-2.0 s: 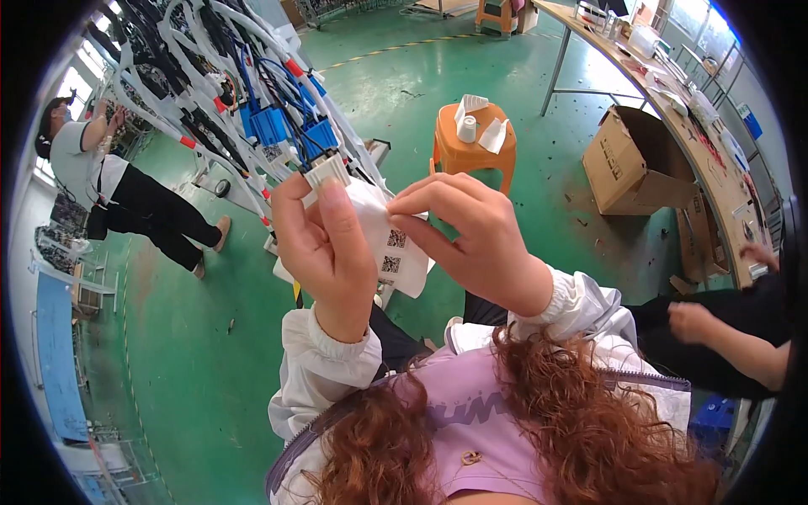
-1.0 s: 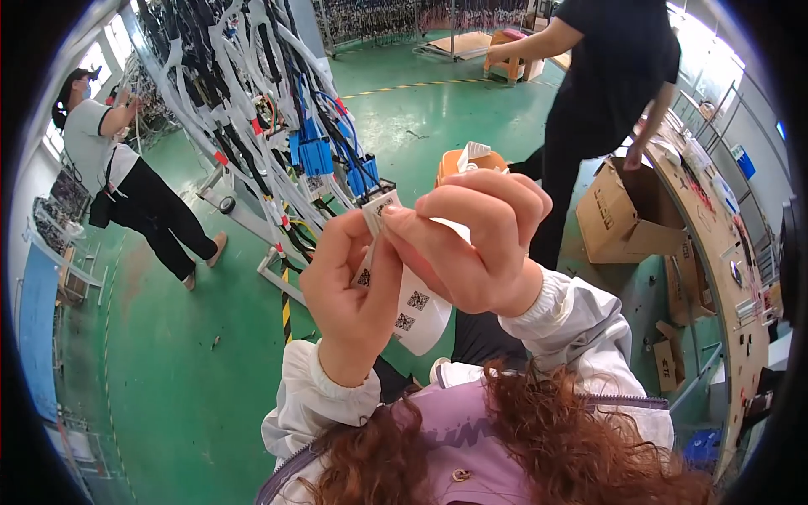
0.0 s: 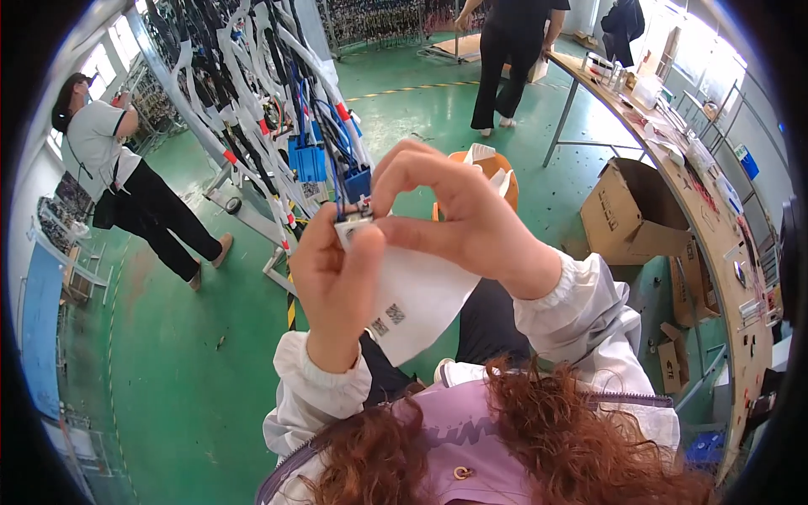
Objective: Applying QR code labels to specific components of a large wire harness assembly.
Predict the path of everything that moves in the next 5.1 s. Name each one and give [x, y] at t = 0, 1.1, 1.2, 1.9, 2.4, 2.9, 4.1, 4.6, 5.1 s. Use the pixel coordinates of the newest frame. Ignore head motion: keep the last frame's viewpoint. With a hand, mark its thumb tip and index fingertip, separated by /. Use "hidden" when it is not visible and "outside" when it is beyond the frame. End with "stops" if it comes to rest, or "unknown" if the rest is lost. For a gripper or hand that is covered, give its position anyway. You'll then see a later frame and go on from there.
white QR label backing sheet: [414, 297] [303, 316] [311, 316] [308, 333] [365, 304] [422, 237] [351, 314] [376, 289] [379, 248]
wire harness branch with white connector: [355, 229] [383, 190] [394, 195] [319, 219] [370, 190] [428, 153] hidden hidden hidden
wire harness branch with white connector: hidden [242, 260] [252, 261] [248, 276] [365, 209] [347, 186] [332, 231] [359, 201] [318, 207]
left hand: [360, 228]/[356, 204] [237, 251]/[252, 270] [244, 252]/[263, 272] [233, 269]/[258, 290] [350, 216]/[345, 189] [384, 170]/[374, 166] [326, 229]/[331, 217] [339, 237]/[332, 219] [298, 214]/[312, 206]
right hand: [381, 227]/[386, 206] [397, 189]/[384, 187] [405, 197]/[397, 193] [310, 230]/[292, 211] [367, 191]/[347, 189] [457, 180]/[467, 145] [342, 225]/[334, 182] [371, 207]/[375, 243] [443, 220]/[437, 221]

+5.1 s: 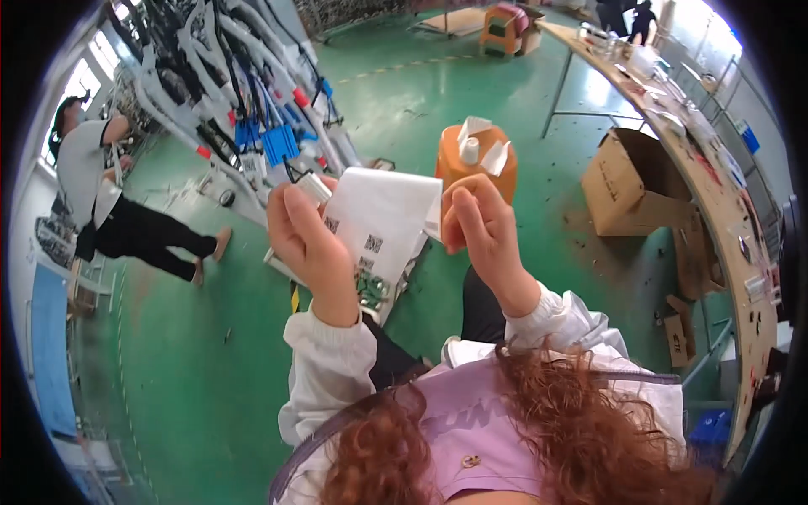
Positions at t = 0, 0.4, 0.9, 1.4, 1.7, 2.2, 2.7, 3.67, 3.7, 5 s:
white QR label backing sheet: [381, 227] [404, 199] [390, 181] [394, 253] [391, 252] [394, 232] [398, 295] [396, 295] [396, 296] [291, 329]
wire harness branch with white connector: [312, 189] [317, 207] [355, 188] [345, 205] [343, 204] [350, 204] [359, 204] [360, 212] [357, 210] [231, 297]
wire harness branch with white connector: hidden hidden hidden [344, 132] [344, 132] [344, 132] hidden hidden hidden [327, 148]
small QR code label: [331, 225] [367, 198] [356, 160] [355, 179] [354, 184] [379, 152] [355, 209] [361, 216] [359, 214] hidden
left hand: [291, 198]/[306, 188] [288, 198]/[318, 170] [344, 187]/[348, 188] [323, 211]/[332, 184] [318, 215]/[328, 189] [327, 212]/[335, 198] [365, 225]/[353, 210] [370, 241]/[361, 222] [366, 239]/[359, 221] [227, 294]/[234, 292]
right hand: [448, 194]/[441, 195] [429, 172]/[457, 116] [416, 148]/[421, 114] [375, 188]/[378, 175] [373, 191]/[383, 184] [396, 155]/[394, 149] [396, 208]/[393, 215] [400, 220]/[385, 218] [400, 220]/[383, 219] [314, 189]/[319, 158]

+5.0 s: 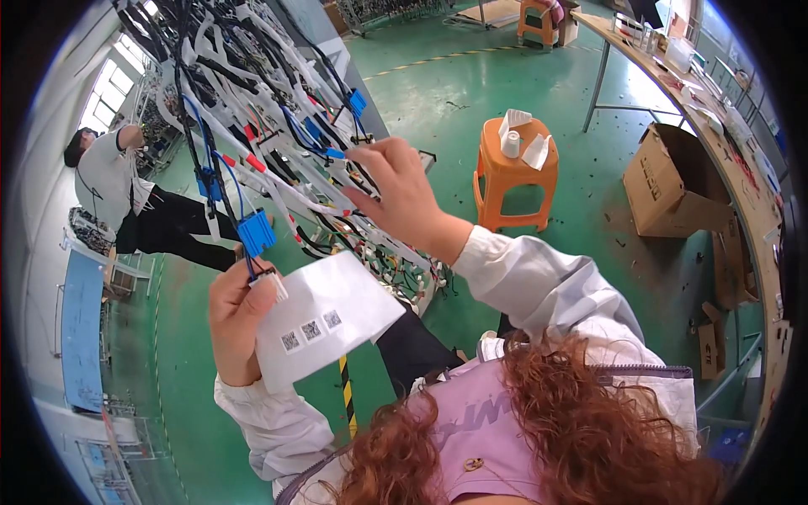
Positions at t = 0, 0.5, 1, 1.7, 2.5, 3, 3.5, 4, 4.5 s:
white QR label backing sheet: [326, 316] [324, 318] [358, 319] [379, 266] [395, 193] [395, 181] [424, 177] [433, 209] [429, 226]
wire harness branch with white connector: hidden hidden hidden hidden [333, 191] [340, 198] [371, 224] [395, 209] [407, 204]
wire harness branch with white connector: [364, 144] [357, 145] [363, 198] [384, 128] hidden hidden hidden hidden hidden
small QR code label: hidden hidden hidden hidden [407, 166] [399, 167] [436, 150] [414, 160] [460, 115]
left hand: [265, 281]/[273, 280] [276, 290]/[276, 284] [347, 270]/[346, 269] [338, 224]/[333, 228] [307, 192]/[334, 178] [310, 202]/[337, 183] [341, 204]/[379, 206] [377, 192]/[397, 194] [391, 186]/[407, 193]
right hand: [353, 183]/[356, 153] [342, 181]/[342, 164] [378, 194]/[379, 198] [380, 140]/[390, 127] [413, 237]/[410, 207] [416, 239]/[421, 204] [445, 174]/[445, 144] [439, 170]/[428, 156] [457, 131]/[460, 127]

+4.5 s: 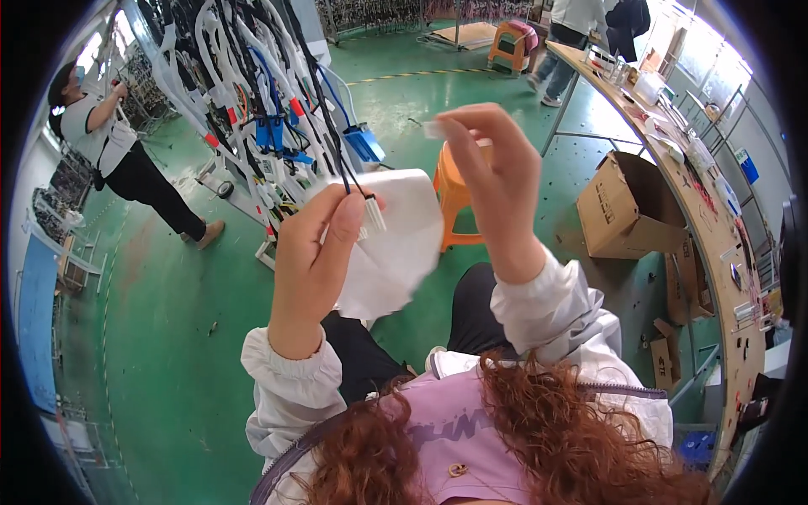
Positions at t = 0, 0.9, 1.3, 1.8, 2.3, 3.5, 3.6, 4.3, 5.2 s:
white QR label backing sheet: [391, 240] [438, 173] [438, 171] [439, 170] hidden hidden hidden [440, 181] [319, 288]
wire harness branch with white connector: [371, 216] [398, 214] [398, 215] [399, 217] hidden hidden hidden [402, 229] [270, 259]
small QR code label: [433, 130] [399, 205] [401, 208] [402, 208] [407, 211] [417, 217] [415, 218] [403, 225] hidden
left hand: [357, 195]/[371, 204] [377, 216]/[399, 187] unknown
right hand: [429, 145]/[432, 142] [410, 220]/[405, 215] [413, 228]/[413, 218] [414, 224]/[414, 218] [413, 228]/[423, 211] [420, 233]/[431, 215] [421, 232]/[431, 216] [415, 233]/[417, 232] [412, 160]/[402, 161]

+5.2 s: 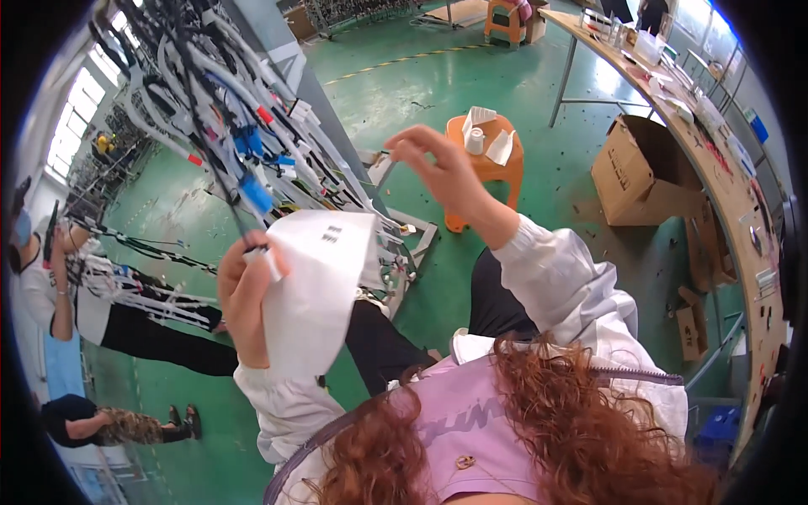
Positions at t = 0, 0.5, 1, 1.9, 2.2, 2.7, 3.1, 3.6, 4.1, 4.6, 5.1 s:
white QR label backing sheet: [316, 284] [271, 305] [272, 289] [307, 245] [370, 259] [383, 195] [370, 218] [373, 170] [385, 226] [407, 210] [412, 240]
wire harness branch with white connector: [265, 261] [222, 276] [216, 274] [263, 214] hidden hidden hidden hidden hidden hidden hidden
wire harness branch with white connector: hidden [302, 109] [305, 144] [287, 128] [345, 127] [323, 166] [329, 181] [336, 170] [355, 175] [369, 170] [376, 165]
small QR code label: hidden hidden hidden hidden hidden hidden hidden [379, 139] [374, 161] [413, 110] [380, 159]
left hand: [254, 261]/[264, 236] [196, 274]/[227, 292] [197, 276]/[225, 276] [239, 211]/[257, 218] [341, 235]/[347, 238] [316, 174]/[336, 177] [316, 187]/[333, 180] [332, 178]/[347, 173] [356, 186]/[359, 190] [373, 189]/[378, 183] [385, 189]/[385, 172]
right hand: [400, 146]/[391, 148] [292, 126]/[301, 103] [298, 158]/[300, 140] [297, 124]/[300, 131] [353, 110]/[348, 125] [400, 145]/[392, 119] [394, 179]/[391, 163] [396, 182]/[402, 146] [392, 173]/[390, 163] [429, 115]/[426, 105] [402, 180]/[393, 160]

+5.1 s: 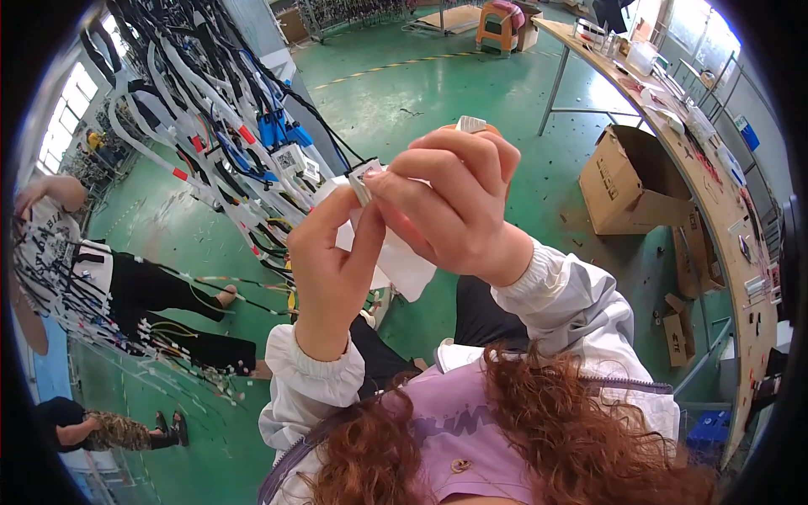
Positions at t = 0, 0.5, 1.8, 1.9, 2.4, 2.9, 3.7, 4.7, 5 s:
white QR label backing sheet: [401, 259] [396, 252] [408, 275] [408, 277] [410, 258] [222, 341] [287, 382] [486, 357] [472, 366]
wire harness branch with white connector: [366, 181] [366, 173] [375, 192] [375, 194] [369, 206] [291, 151] [300, 136] [361, 104] [368, 93]
small QR code label: [371, 175] [369, 169] [381, 190] [381, 194] hidden hidden hidden hidden hidden
right hand: [393, 197]/[385, 177] [389, 191]/[382, 173] [403, 208]/[397, 200] [399, 207]/[396, 197] [366, 214]/[379, 192] [287, 152]/[283, 147] [303, 129]/[288, 136] [351, 89]/[344, 104] [355, 84]/[339, 93]

